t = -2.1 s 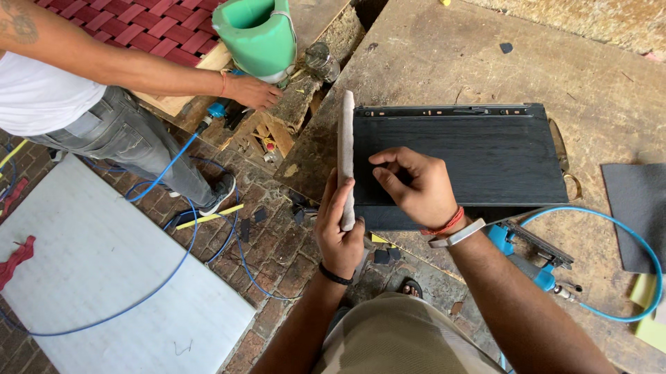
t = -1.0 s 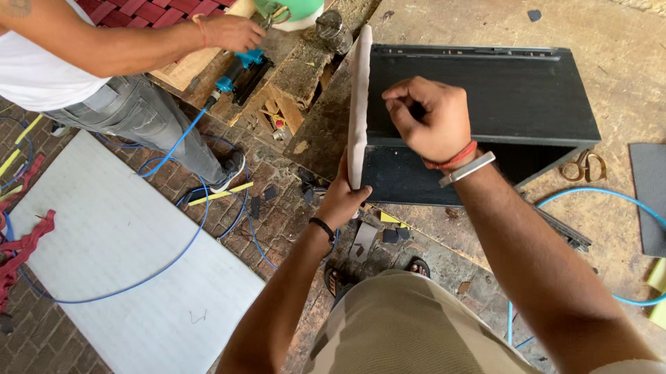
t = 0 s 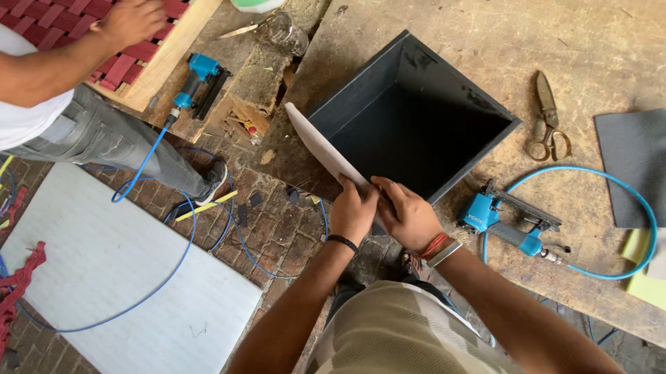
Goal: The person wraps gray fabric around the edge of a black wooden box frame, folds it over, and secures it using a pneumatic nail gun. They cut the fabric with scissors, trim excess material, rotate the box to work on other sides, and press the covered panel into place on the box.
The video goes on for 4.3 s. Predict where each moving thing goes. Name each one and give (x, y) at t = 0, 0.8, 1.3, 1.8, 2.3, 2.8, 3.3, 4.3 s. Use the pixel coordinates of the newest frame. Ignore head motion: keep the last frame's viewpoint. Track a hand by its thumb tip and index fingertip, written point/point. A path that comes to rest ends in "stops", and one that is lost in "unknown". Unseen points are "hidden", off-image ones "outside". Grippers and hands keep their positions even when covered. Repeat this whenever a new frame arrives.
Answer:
black wooden box with gray fabric-covered front panel: (398, 137) (397, 133) (399, 134) (396, 136) (366, 151) stops
left hand: (376, 186)/(336, 174) (353, 193)/(346, 170) (363, 194)/(371, 175) (363, 196)/(372, 180) (353, 217)/(357, 214) (353, 214)/(357, 210) (353, 215)/(357, 212) (354, 220)/(363, 209)
right hand: (380, 205)/(376, 179) (379, 218)/(377, 185) (381, 218)/(383, 186) (386, 220)/(384, 186) (386, 240)/(380, 212) (385, 241)/(378, 209) (385, 239)/(376, 210) (388, 236)/(395, 220)

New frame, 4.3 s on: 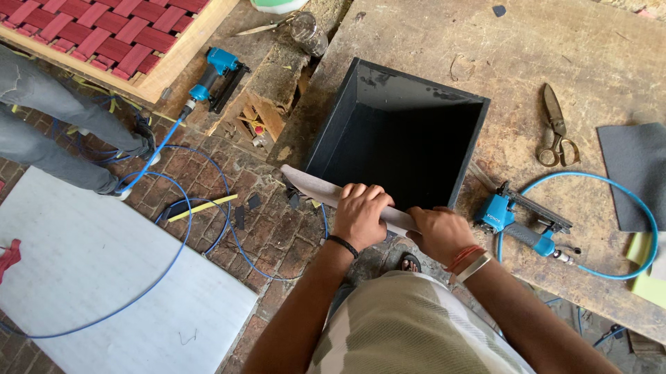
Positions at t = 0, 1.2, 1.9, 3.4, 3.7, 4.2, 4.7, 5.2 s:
black wooden box with gray fabric-covered front panel: (393, 151) (405, 129) (454, 15) outside outside outside outside outside
left hand: (378, 217)/(388, 206) (362, 158)/(361, 111) (397, 20)/outside outside outside outside outside outside
right hand: (410, 234)/(417, 218) (421, 156)/(444, 135) outside outside outside outside outside outside

